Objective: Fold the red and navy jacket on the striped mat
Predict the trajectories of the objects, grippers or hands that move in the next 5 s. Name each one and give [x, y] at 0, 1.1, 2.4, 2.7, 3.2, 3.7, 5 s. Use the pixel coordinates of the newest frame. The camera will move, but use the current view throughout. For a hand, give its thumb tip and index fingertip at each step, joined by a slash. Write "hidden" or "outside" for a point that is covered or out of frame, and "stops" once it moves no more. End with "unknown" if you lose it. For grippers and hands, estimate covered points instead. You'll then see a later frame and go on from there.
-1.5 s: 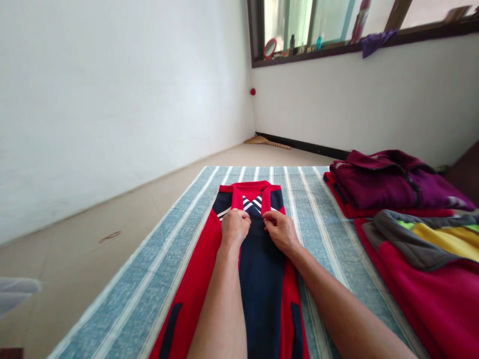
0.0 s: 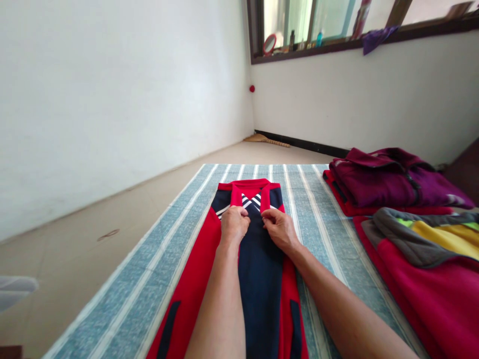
left hand: [246, 219]/[249, 215] [244, 219]/[248, 213] [227, 209]/[227, 206] stops
right hand: [265, 219]/[260, 217] [265, 219]/[260, 217] [253, 221]/[255, 224] [253, 221]/[256, 224] [259, 213]/[257, 221] [253, 221]/[254, 224] [257, 216]/[255, 218]

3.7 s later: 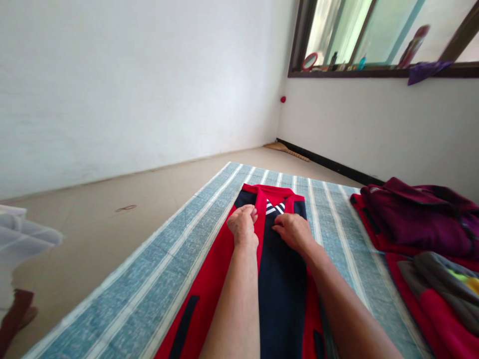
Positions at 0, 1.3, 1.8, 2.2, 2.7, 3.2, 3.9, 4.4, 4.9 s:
left hand: [253, 207]/[252, 206] [255, 206]/[253, 203] [255, 206]/[253, 204] [256, 206]/[255, 204] [256, 207]/[254, 204] [256, 206]/[254, 205] [254, 205]/[253, 202] [266, 217]/[258, 212] [269, 223]/[265, 219]
right hand: [275, 227]/[275, 230] [281, 223]/[277, 224] [278, 227]/[275, 231] [276, 228]/[275, 230] [279, 224]/[277, 227] [281, 219]/[277, 224] [286, 219]/[283, 221] [282, 225]/[281, 227] [284, 224]/[285, 226]

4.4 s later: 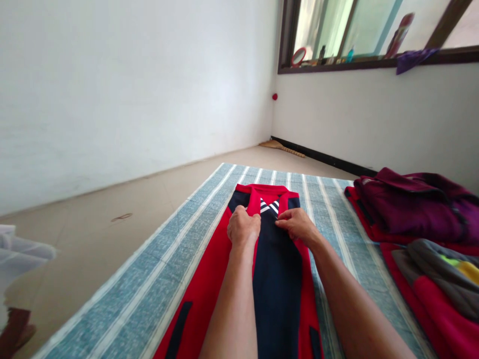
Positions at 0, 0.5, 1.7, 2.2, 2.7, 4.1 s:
left hand: [259, 217]/[251, 212] [263, 223]/[259, 219] [271, 224]/[266, 212] [271, 226]/[267, 215] stops

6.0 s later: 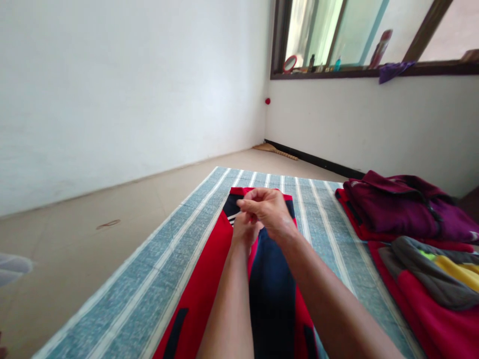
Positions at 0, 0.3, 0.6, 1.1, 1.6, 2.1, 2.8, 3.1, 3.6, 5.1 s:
right hand: [233, 199]/[245, 206] [85, 224]/[121, 231] [123, 286]/[121, 268] [280, 234]/[272, 231] [283, 237]/[278, 238] stops

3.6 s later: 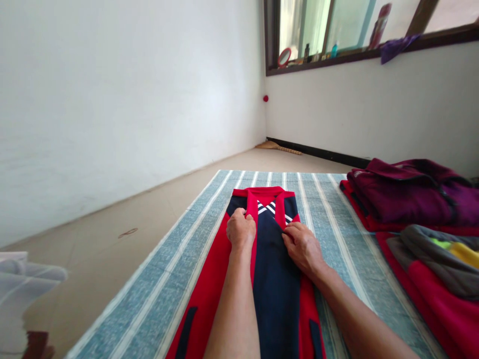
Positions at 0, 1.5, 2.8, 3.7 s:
red and navy jacket: [257, 275] [261, 275] [266, 272] [267, 270]
left hand: [248, 216]/[245, 211] [247, 217]/[243, 206] [266, 217]/[266, 212] [267, 216]/[267, 214]
right hand: [285, 234]/[282, 237] [287, 233]/[285, 236] [292, 241]/[288, 242] [327, 331]/[327, 357]

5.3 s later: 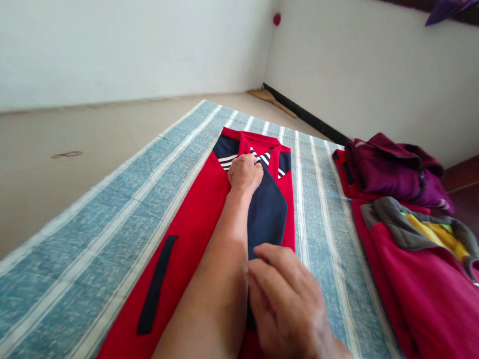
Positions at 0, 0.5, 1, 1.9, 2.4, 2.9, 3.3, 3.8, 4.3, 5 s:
red and navy jacket: [246, 214] [246, 214] [247, 213] [246, 219] [242, 229] [235, 236] stops

